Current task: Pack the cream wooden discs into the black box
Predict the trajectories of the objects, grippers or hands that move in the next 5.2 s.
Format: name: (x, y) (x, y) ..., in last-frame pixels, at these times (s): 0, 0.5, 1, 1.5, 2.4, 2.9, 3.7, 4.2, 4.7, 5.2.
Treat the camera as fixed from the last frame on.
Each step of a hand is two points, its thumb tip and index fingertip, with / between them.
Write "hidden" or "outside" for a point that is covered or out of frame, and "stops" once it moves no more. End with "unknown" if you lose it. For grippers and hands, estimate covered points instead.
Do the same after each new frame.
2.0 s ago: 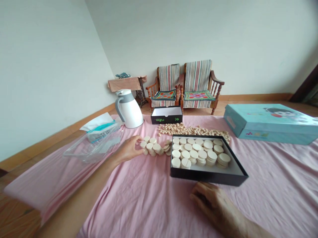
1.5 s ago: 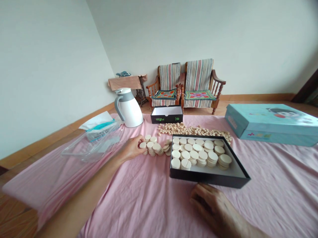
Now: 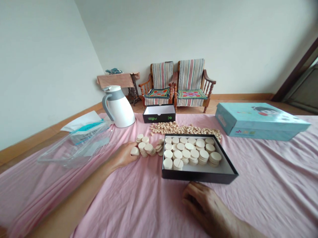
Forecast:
stack of cream wooden discs: (135, 151) (138, 151) (196, 159) (194, 159) (190, 168) (187, 165) stops
left hand: (138, 156)/(139, 154) (142, 157)/(142, 154) (192, 170)/(199, 166) (190, 168)/(199, 168) (183, 168)/(195, 174) (186, 163)/(199, 164) (140, 151)/(144, 152) (133, 153)/(136, 152) (140, 152)/(142, 143) (147, 154)/(149, 146)
right hand: (188, 201)/(188, 207) (190, 201)/(189, 208) (228, 175)/(227, 180) (233, 168)/(232, 170) (224, 168)/(224, 168) (211, 163)/(208, 169) (203, 167)/(198, 176) (199, 165)/(192, 172) (202, 192)/(193, 194) (204, 192)/(196, 194)

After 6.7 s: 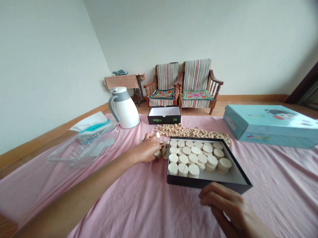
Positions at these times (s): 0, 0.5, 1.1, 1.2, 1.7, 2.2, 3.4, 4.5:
stack of cream wooden discs: (158, 153) (158, 151) (216, 169) (219, 171) (212, 176) (210, 173) (202, 171) hidden
left hand: (157, 156)/(157, 155) (158, 153)/(160, 153) (213, 177)/(217, 172) (215, 177)/(220, 175) (203, 173)/(210, 181) (204, 157)/(216, 163) (168, 161)/(168, 156) (176, 181)/(177, 169)
right hand: (213, 204)/(204, 210) (214, 204)/(204, 210) (265, 191)/(249, 187) (271, 191)/(255, 187) (265, 190)/(252, 186) (229, 176)/(229, 183) (209, 166)/(217, 179) (185, 179)/(185, 181)

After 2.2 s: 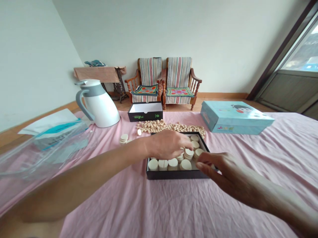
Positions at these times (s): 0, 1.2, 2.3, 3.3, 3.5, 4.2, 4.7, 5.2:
stack of cream wooden discs: (186, 165) (180, 164) hidden (173, 167) (181, 166) stops
left hand: (181, 151)/(191, 155) (147, 159)/(148, 154) (154, 178)/(156, 165) (147, 177)/(148, 167) (126, 153)/(128, 147) (132, 153)/(133, 147) (132, 153)/(128, 142) (130, 159)/(130, 159)
right hand: (200, 166)/(201, 172) (185, 159)/(192, 169) (162, 175)/(164, 177) (174, 169)/(171, 177) (191, 169)/(182, 172) (211, 154)/(202, 155) (207, 161)/(203, 162) (203, 163)/(204, 168)

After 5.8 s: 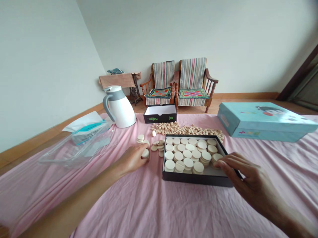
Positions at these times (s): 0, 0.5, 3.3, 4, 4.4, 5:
stack of cream wooden discs: (145, 153) (146, 154) (213, 171) (213, 171) (213, 171) (211, 169)
left hand: (146, 158)/(149, 154) (147, 156)/(148, 157) (202, 169)/(219, 178) (205, 170)/(221, 179) (204, 168)/(215, 174) (202, 164)/(214, 171)
right hand: (221, 168)/(219, 171) (224, 165)/(228, 175) (228, 163)/(230, 173) (228, 166)/(232, 175) (223, 177)/(221, 181) (218, 177)/(214, 178)

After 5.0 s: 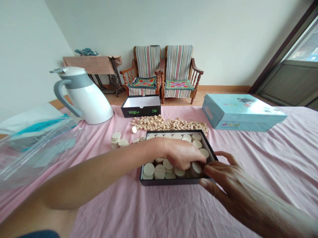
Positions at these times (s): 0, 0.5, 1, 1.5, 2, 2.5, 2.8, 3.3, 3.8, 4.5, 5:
left hand: (187, 165)/(199, 171) (186, 163)/(196, 171) (186, 164)/(200, 171) (186, 173)/(199, 173) (177, 149)/(185, 150) (133, 161)/(137, 157) (133, 162)/(138, 159) (134, 162)/(139, 158) (135, 162)/(139, 159) (146, 189)/(147, 171) (147, 183)/(151, 173)
right hand: (204, 181)/(199, 181) (200, 181)/(200, 184) (200, 179)/(201, 187) (216, 170)/(209, 173) (204, 172)/(198, 167) (192, 177)/(191, 175) (191, 191)/(192, 177) (195, 192)/(192, 177) (211, 194)/(209, 180) (222, 191)/(227, 185) (215, 191)/(222, 184)

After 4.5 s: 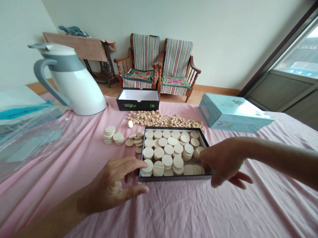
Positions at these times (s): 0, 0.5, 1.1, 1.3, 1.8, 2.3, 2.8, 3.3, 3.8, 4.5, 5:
cream wooden disc: hidden hidden (178, 159) (178, 159) (178, 158) (181, 160) (197, 163) (197, 163) (196, 162) (195, 163) (194, 165)
left hand: (145, 186)/(146, 167) (145, 179)/(150, 170) stops
right hand: (219, 187)/(225, 181) (212, 187)/(219, 181) (211, 178)/(197, 173) (211, 179)/(192, 175) (189, 160)/(177, 157) (189, 166)/(177, 159) (215, 165)/(212, 173) (212, 166)/(206, 172) (212, 167)/(204, 175) (210, 166)/(205, 174) (203, 163)/(198, 166)

